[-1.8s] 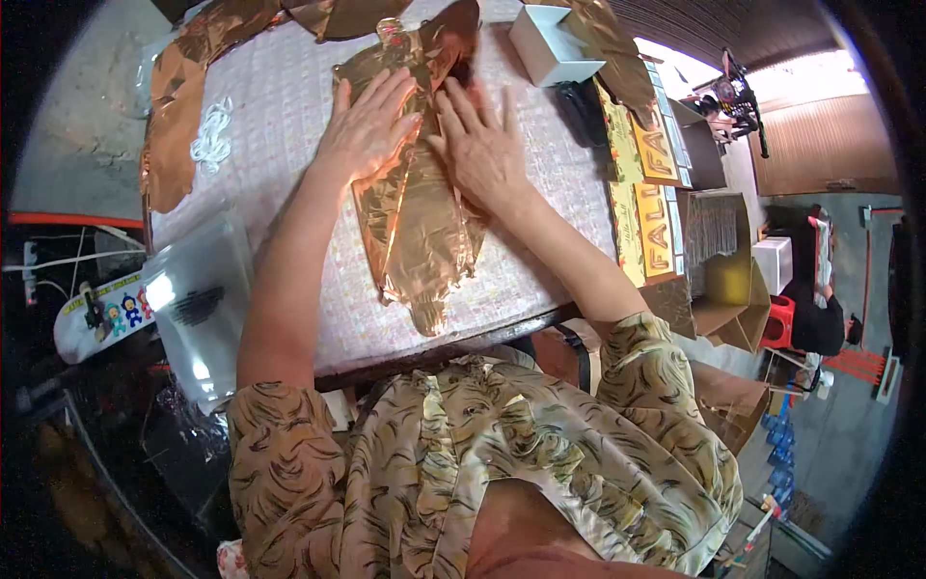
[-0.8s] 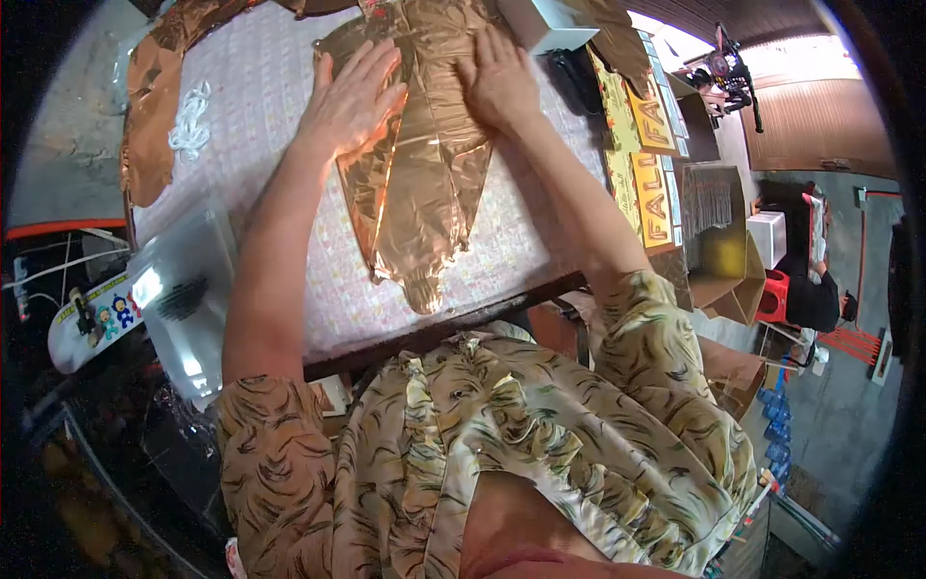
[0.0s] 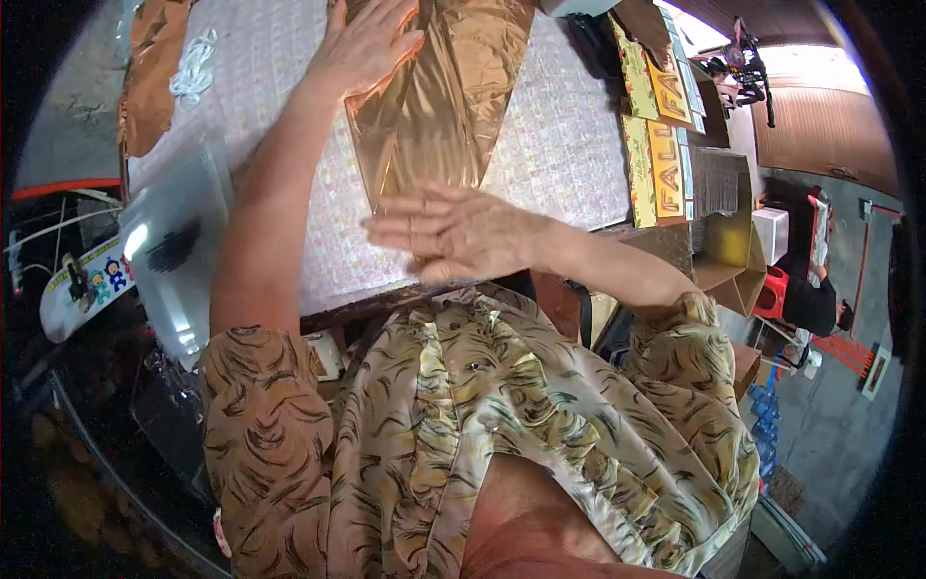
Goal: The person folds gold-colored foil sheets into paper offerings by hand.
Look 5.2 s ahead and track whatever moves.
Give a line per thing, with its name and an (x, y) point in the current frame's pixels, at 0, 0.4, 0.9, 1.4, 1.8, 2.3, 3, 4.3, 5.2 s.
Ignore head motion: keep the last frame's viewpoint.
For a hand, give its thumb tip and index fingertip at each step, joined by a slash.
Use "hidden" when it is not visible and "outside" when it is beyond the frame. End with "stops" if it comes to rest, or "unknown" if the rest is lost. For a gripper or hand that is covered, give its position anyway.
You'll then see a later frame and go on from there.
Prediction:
right hand: (421, 291)/(371, 238) (493, 9)/(511, 14) outside (478, 1)/outside (478, 10)/outside (468, 11)/(431, 2) (455, 19)/(433, 1) outside (469, 19)/(435, 3)

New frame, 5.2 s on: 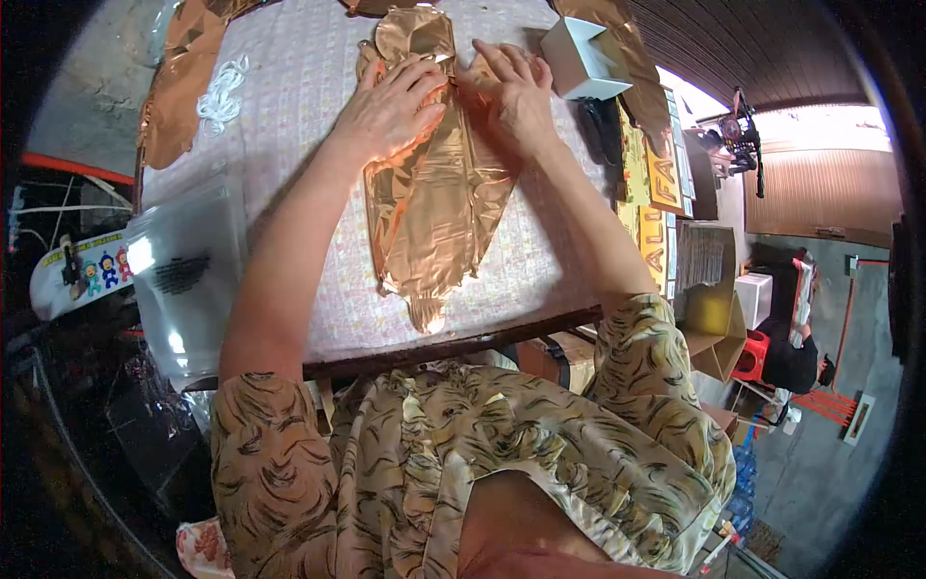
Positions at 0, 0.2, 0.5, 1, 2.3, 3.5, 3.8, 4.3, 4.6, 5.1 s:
gold foil sheet: (434, 168) (434, 168) (437, 170) (441, 169) (415, 172) (413, 164) (411, 162) (416, 170) stops
left hand: (437, 108)/(439, 75) (437, 106)/(437, 73) (436, 107)/(438, 75) (436, 106)/(440, 74) (411, 106)/(438, 70) (463, 76)/(458, 63) stops
right hand: (488, 95)/(459, 75) (487, 101)/(454, 83) (502, 110)/(486, 91) (521, 110)/(540, 116) (427, 132)/(450, 92) (421, 133)/(451, 91) (421, 135)/(450, 91) (393, 173)/(404, 116) (393, 288)/(356, 238) (486, 149)/(455, 122)

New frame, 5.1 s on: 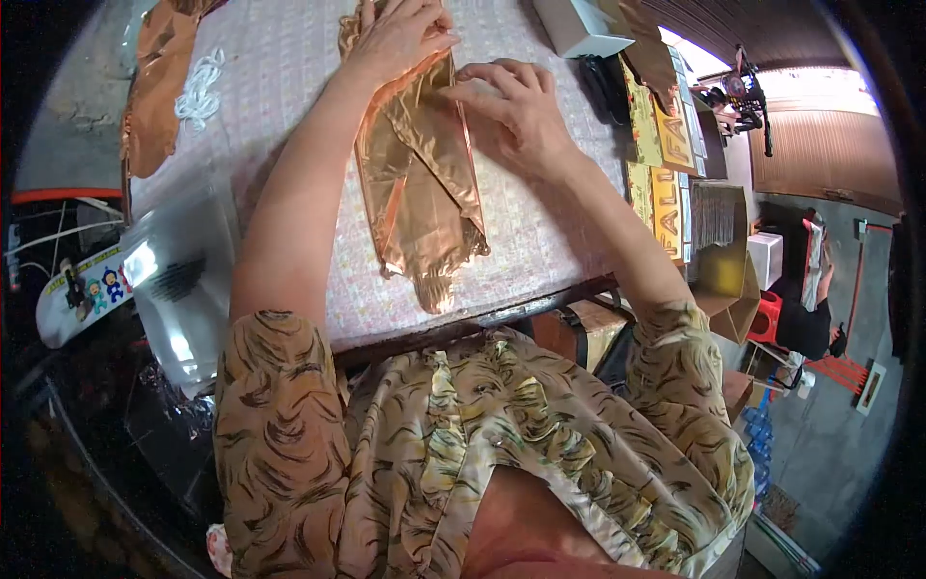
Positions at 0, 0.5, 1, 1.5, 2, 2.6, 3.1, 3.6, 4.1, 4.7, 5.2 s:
gold foil sheet: (417, 142) (409, 134) (412, 133) (412, 124) (397, 54) (395, 59) (393, 62) stops
left hand: (452, 41)/(441, 25) (439, 9)/outside (358, 150)/(397, 113) (400, 163)/(416, 109) (380, 77)/(379, 89) (380, 72)/(376, 83) (373, 74)/(376, 99) (358, 126)/(345, 127) (360, 128)/(348, 129) (357, 134)/(340, 133) (383, 122)/(368, 67)
right hand: (485, 114)/(448, 88) (481, 113)/(438, 104) (480, 110)/(438, 103) (481, 111)/(437, 105) (455, 108)/(454, 90) (445, 112)/(455, 96) (442, 105)/(455, 92) (442, 98)/(454, 99) (398, 88)/(421, 32) (389, 84)/(429, 37) (390, 84)/(430, 38)

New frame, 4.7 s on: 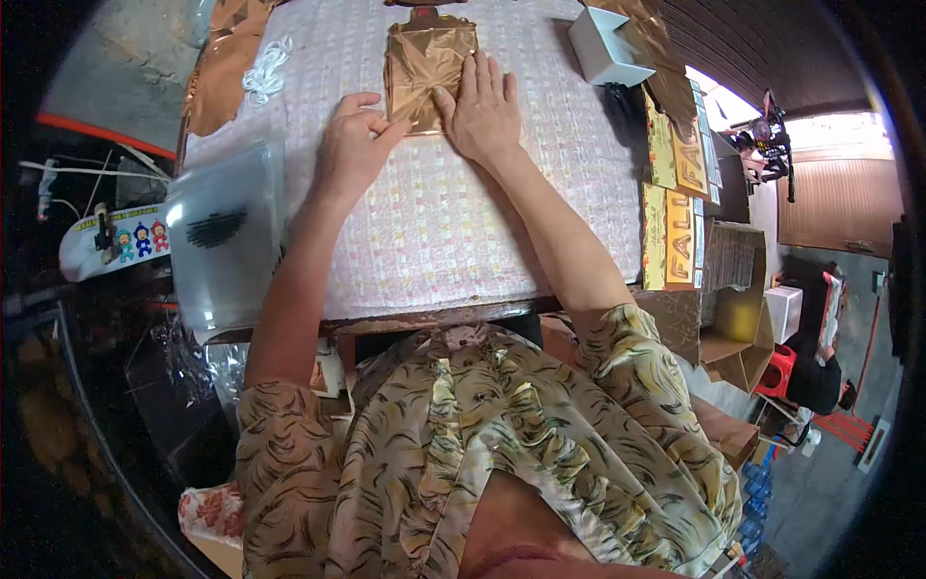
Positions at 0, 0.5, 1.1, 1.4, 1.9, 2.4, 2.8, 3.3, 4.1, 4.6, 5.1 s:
left hand: (402, 128)/(387, 126) (426, 122)/(419, 73) (430, 131)/(414, 77) (415, 82)/(415, 50) (376, 63)/(362, 31) (398, 42)/(386, 40) (407, 36)/(402, 36) (404, 38)/(386, 35) (404, 56)/(381, 24) (400, 63)/(380, 27) (398, 35)/(370, 20)
right hand: (435, 90)/(473, 54) (436, 90)/(474, 55) (420, 64)/(454, 34) (424, 68)/(461, 37) (424, 70)/(460, 37) (425, 68)/(461, 36) (425, 68)/(461, 35) (424, 69)/(460, 36) stops

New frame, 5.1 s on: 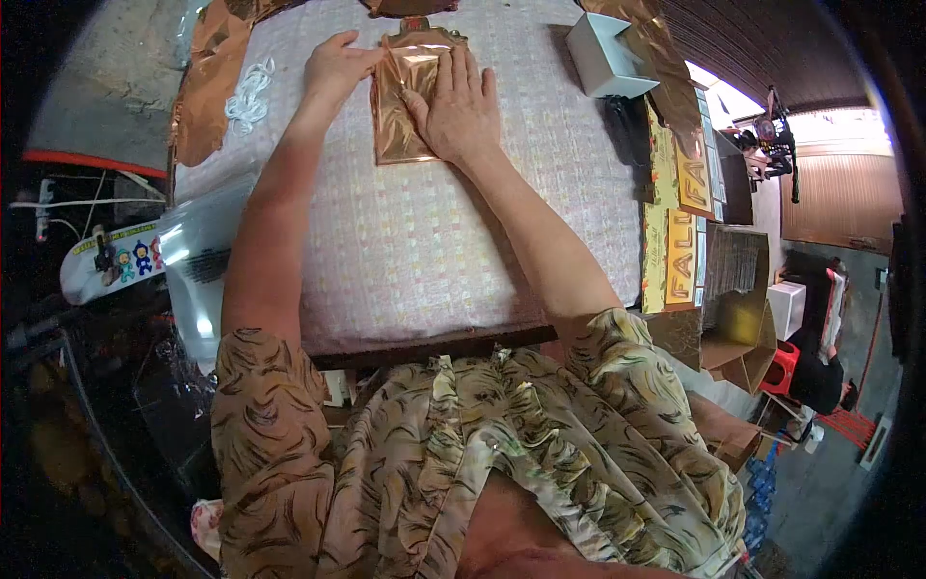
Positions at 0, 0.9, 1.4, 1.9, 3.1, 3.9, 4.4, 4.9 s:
gold foil sheet: (418, 93) (417, 94) (420, 94) (418, 95) (431, 93) (433, 224) (450, 229) (456, 224)
left hand: (384, 51)/(354, 34) (370, 83)/(349, 58) (404, 110)/(391, 66) (391, 136)/(380, 72) (405, 158)/(390, 90) (322, 155)/(343, 115) (446, 177)/(472, 161) (437, 175)/(457, 157)
right hand: (406, 93)/(450, 51) (404, 92)/(451, 50) (406, 91)/(451, 49) (407, 89)/(451, 49) (455, 53)/(476, 39) (492, 251)/(488, 235) (499, 262)/(495, 253) (510, 258)/(499, 244)

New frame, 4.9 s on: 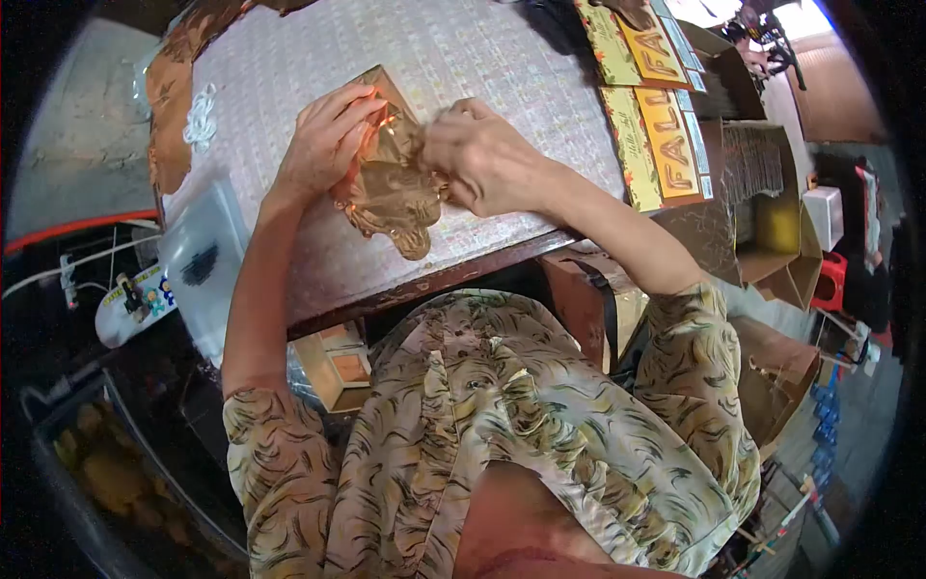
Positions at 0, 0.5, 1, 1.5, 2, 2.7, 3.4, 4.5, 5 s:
gold foil sheet: (385, 162) (370, 163) (375, 153) (380, 140) (379, 141) (371, 148) stops
left hand: (358, 124)/(373, 101) (297, 112)/(299, 91) (301, 112)/(302, 106) (308, 98)/(313, 96) (302, 100)/(309, 93) (287, 119)/(288, 89) (331, 185)/(312, 158) (342, 192)/(329, 196) (315, 123)/(323, 85)
right hand: (448, 180)/(431, 168) (386, 167)/(384, 103) (391, 156)/(378, 104) (387, 151)/(377, 101) (390, 153)/(383, 98) (390, 150)/(387, 95) (387, 151)/(389, 94) unknown

